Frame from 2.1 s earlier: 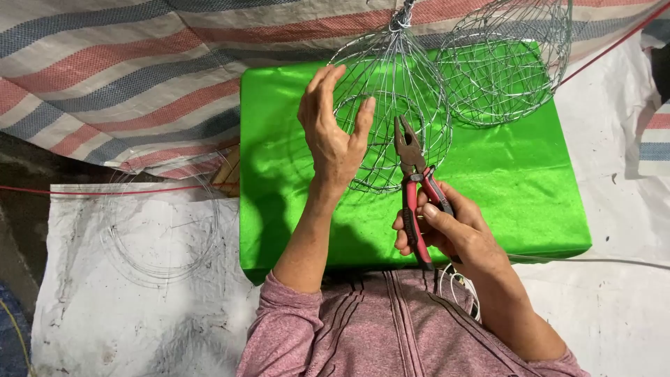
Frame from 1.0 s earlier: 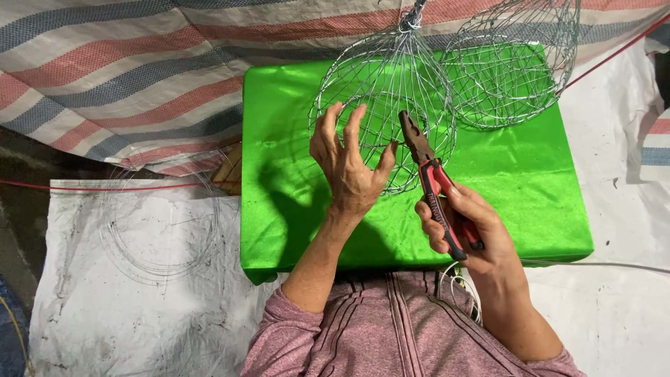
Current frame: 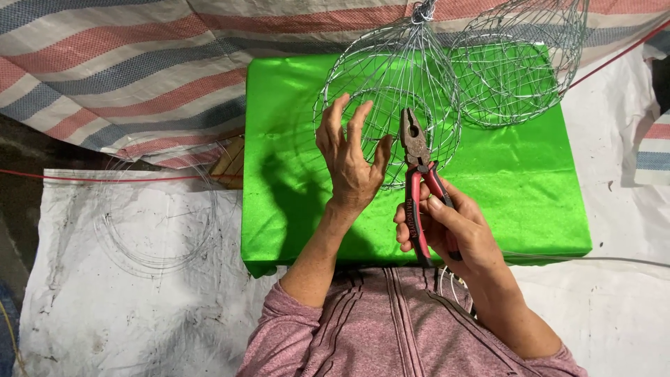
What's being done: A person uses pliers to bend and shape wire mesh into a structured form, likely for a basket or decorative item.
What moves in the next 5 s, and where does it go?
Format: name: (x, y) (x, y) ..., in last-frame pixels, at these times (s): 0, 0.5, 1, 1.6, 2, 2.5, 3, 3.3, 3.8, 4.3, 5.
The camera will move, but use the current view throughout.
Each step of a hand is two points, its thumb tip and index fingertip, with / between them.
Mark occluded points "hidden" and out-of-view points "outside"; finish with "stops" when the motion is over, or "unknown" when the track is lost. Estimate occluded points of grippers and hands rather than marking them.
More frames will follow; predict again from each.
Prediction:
red and black pliers: (421, 169) (427, 165) (417, 174) (415, 167) (407, 156) (415, 166) (403, 154) (402, 156) (406, 163) (390, 147) (387, 154)
left hand: (391, 132)/(371, 103) (389, 133)/(372, 104) (388, 137)/(371, 105) (386, 135)/(371, 105) (387, 134)/(371, 105) (373, 131)/(359, 112) (371, 122)/(363, 112) (368, 121)/(363, 124) (367, 121)/(362, 128) (369, 123)/(363, 132) (370, 125)/(364, 134)
right hand: (436, 199)/(422, 193) (441, 194)/(429, 190) (433, 205)/(418, 199) (435, 194)/(420, 192) (423, 184)/(409, 179) (428, 198)/(417, 192) (421, 184)/(404, 180) (413, 187)/(402, 184) (418, 196)/(404, 188) (404, 179)/(390, 173) (402, 183)/(388, 178)

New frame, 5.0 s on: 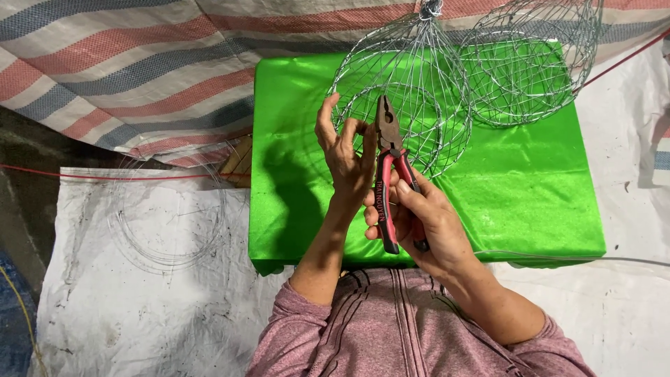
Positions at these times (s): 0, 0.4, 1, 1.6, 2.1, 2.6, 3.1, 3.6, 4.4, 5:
red and black pliers: (393, 154) (394, 156) (425, 191) (396, 196) (400, 192) (409, 186) (405, 173) (418, 188) (423, 193) (390, 184)
wire mesh basket: (400, 102) (399, 103) (399, 105) (396, 105) (394, 103) (395, 98) (395, 100) (395, 100) (378, 90) (380, 88)
left hand: (376, 125)/(370, 135) (376, 126)/(368, 135) (357, 148)/(352, 143) (355, 145)/(349, 138) (364, 146)/(352, 138) (372, 135)/(360, 134) (372, 132)/(358, 145) (371, 132)/(359, 144) (361, 127)/(359, 132) (353, 132)/(356, 134)
right hand: (408, 183)/(394, 178) (404, 183)/(395, 179) (435, 220)/(428, 212) (413, 224)/(402, 219) (418, 214)/(404, 210) (427, 214)/(413, 208) (423, 197)/(409, 194) (439, 215)/(417, 201) (441, 222)/(427, 213) (406, 208)/(394, 204)

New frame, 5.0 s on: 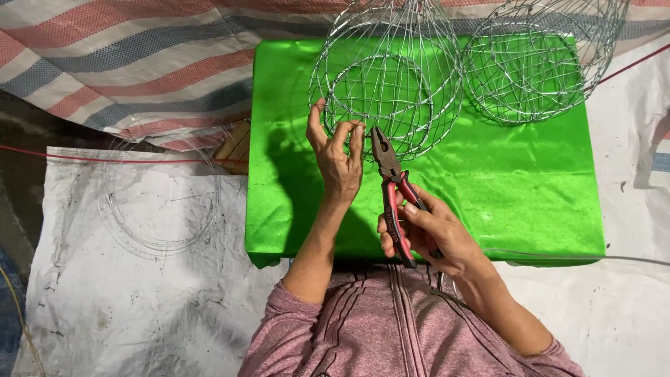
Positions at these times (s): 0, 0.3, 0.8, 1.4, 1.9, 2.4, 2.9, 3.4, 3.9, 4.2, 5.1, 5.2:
red and black pliers: (394, 179) (393, 183) (389, 162) (393, 161) (376, 150) (372, 148) (378, 146) (368, 150) (357, 141) (362, 144) (359, 170) (352, 164)
left hand: (357, 125)/(359, 127) (355, 126)/(359, 128) (359, 128)/(360, 134) (364, 128)/(363, 134) (330, 117)/(327, 116) (342, 102)/(342, 111) (343, 104)/(344, 116) (344, 105)/(348, 117) (348, 113)/(351, 120) (348, 108)/(348, 117) (322, 120)/(328, 111) (325, 117)/(333, 104)
right hand: (409, 205)/(397, 200) (410, 211)/(398, 205) (406, 191)/(391, 185) (410, 186)/(397, 182) (395, 175)/(384, 176) (395, 173)/(381, 172) (399, 165)/(384, 169) (387, 176)/(375, 174) (369, 163)/(357, 164) (373, 172)/(363, 169) (376, 195)/(365, 191) (368, 188)/(356, 185)

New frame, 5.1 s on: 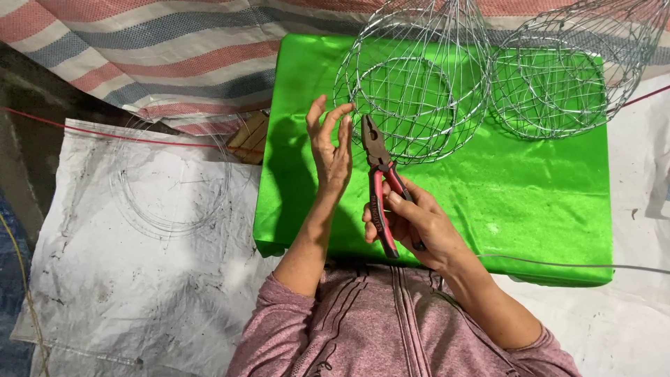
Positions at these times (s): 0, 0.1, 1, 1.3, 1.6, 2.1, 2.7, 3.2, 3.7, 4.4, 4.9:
red and black pliers: (381, 168) (374, 162) (378, 159) (402, 179) (420, 179) (419, 175) (422, 169) (458, 169) (455, 164) (458, 163) (466, 150)
wire mesh basket: (414, 81) (411, 79) (414, 80) (418, 76) (423, 76) (424, 73) (430, 73) (438, 71) (445, 71) (442, 73) (448, 74)
left hand: (347, 116)/(353, 107) (351, 114)/(359, 102) (366, 111)/(368, 119) (368, 116)/(377, 115) (372, 127)/(378, 124) (389, 125)/(392, 128) (391, 127)/(392, 132) (391, 121)/(392, 122) (461, 68)/(432, 13) (460, 72)/(431, 18) (443, 59)/(417, 43)
right hand: (396, 194)/(385, 189) (389, 187)/(376, 183) (386, 186)/(379, 182) (414, 205)/(404, 200) (432, 209)/(418, 201) (434, 203)/(419, 197) (435, 197)/(421, 193) (462, 200)/(451, 191) (460, 201)/(449, 184) (464, 196)/(449, 183) (472, 183)/(458, 173)

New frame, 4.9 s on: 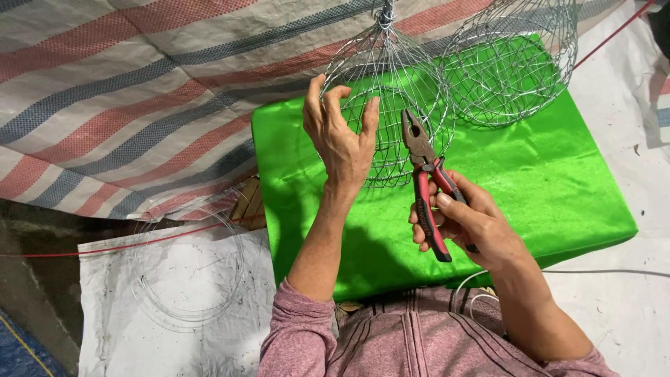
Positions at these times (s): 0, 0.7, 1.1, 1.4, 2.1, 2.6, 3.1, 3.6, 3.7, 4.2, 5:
red and black pliers: (426, 167) (411, 145) (428, 164) (420, 161) (417, 158) (419, 156) (423, 160) (460, 157) (468, 159) (458, 174) (413, 180)
wire mesh basket: (386, 107) (386, 107) (385, 108) (382, 108) (385, 108) (384, 109) (381, 107) (376, 110) (378, 114) (382, 128) (374, 129)
left hand: (376, 97)/(351, 91) (376, 102)/(357, 105) (375, 105)/(355, 103) (374, 88)/(342, 70) (394, 85)/(348, 45) (394, 86)/(349, 47) (389, 86)/(338, 54) (354, 82)/(337, 100) (344, 80)/(332, 97) (351, 79)/(341, 80) (381, 146)/(374, 152)
right hand: (441, 195)/(427, 188) (425, 173)/(413, 167) (443, 193)/(429, 185) (431, 193)/(420, 179) (423, 194)/(415, 178) (431, 189)/(418, 176) (434, 193)/(421, 176) (467, 191)/(456, 176) (475, 193)/(461, 177) (467, 208)/(456, 187) (433, 212)/(418, 201)

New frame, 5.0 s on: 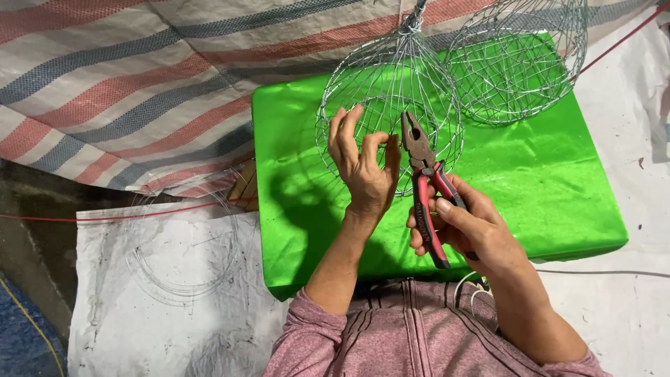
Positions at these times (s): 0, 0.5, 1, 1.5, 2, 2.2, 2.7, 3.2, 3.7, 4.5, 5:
red and black pliers: (425, 171) (422, 168) (416, 163) (470, 166) (467, 167) (466, 167) (462, 168) (461, 177) (438, 181) (412, 150) (414, 148)
wire mesh basket: (389, 115) (385, 118) (382, 120) (385, 124) (380, 119) (382, 120) (380, 119) (371, 126) stops
left hand: (395, 133)/(387, 139) (393, 135)/(385, 140) (391, 135)/(386, 143) (376, 105)/(362, 109) (366, 74)/(344, 85) (358, 76)/(338, 75) (374, 92)/(352, 93) (354, 54)/(337, 77) (371, 100)/(354, 93) (405, 136)/(377, 124) (400, 136)/(376, 124)
right hand: (444, 204)/(428, 193) (441, 199)/(423, 190) (433, 192)/(418, 183) (483, 201)/(472, 189) (476, 202)/(462, 183) (476, 201)/(461, 185) (472, 202)/(458, 183) (473, 209)/(459, 192) (453, 213)/(436, 199) (430, 181)/(413, 172) (432, 179)/(417, 170)

